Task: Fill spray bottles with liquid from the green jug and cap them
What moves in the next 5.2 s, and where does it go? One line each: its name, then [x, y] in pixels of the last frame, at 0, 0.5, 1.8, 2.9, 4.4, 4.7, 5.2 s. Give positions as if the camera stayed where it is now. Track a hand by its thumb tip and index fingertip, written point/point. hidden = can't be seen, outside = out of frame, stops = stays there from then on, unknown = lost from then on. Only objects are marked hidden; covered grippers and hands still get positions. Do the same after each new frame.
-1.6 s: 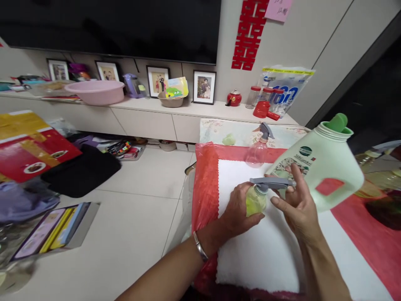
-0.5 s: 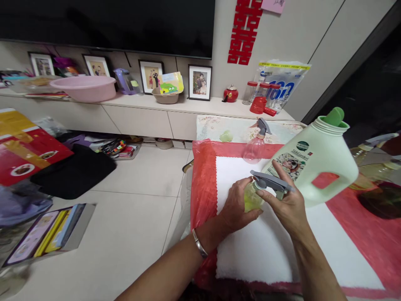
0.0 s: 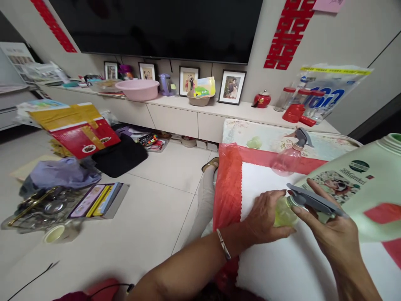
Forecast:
yellow spray bottle with grey trigger head: [286, 212] [286, 211] [276, 220] outside outside outside outside
left hand: [298, 237]/[286, 192] [297, 236]/[286, 192] [293, 238]/[284, 193] [287, 234]/[286, 207] [281, 231]/[287, 212] [285, 232]/[288, 211] [285, 232]/[287, 211]
right hand: [294, 206]/[308, 183] [293, 204]/[306, 184] [302, 219]/[317, 192] outside outside outside outside

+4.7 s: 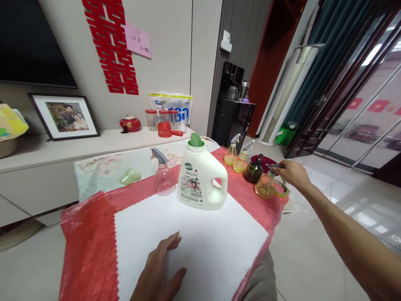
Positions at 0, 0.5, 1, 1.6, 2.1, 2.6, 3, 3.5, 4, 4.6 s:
pink translucent spray bottle: [164, 180] [164, 180] [164, 180] [164, 180] [164, 180] [164, 180] [164, 180] [166, 199] [168, 227] [170, 229]
grey spray head with pink trigger: [159, 156] [159, 156] [159, 156] [159, 156] [159, 156] [159, 156] [159, 156] [161, 173] [165, 196] [162, 203]
left hand: [178, 264]/[175, 235] [178, 263]/[175, 236] [178, 262]/[174, 234] [178, 265]/[177, 236] [173, 285]/[186, 263] [156, 222]/[153, 200] [175, 184]/[152, 167] unknown
right hand: [273, 167]/[280, 168] [272, 168]/[276, 169] [272, 165]/[275, 164] [271, 166]/[269, 161] [231, 196]/[229, 188] [228, 199]/[230, 187] stops

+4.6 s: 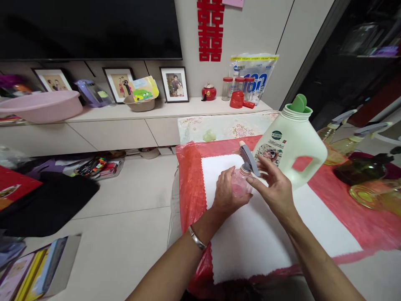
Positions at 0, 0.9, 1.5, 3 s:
grey spray head with pink trigger: [248, 159] [246, 162] [248, 164] [310, 174]
right hand: [248, 176]/[256, 157] [242, 174]/[259, 145] [241, 174]/[262, 143] [302, 183]/[300, 168]

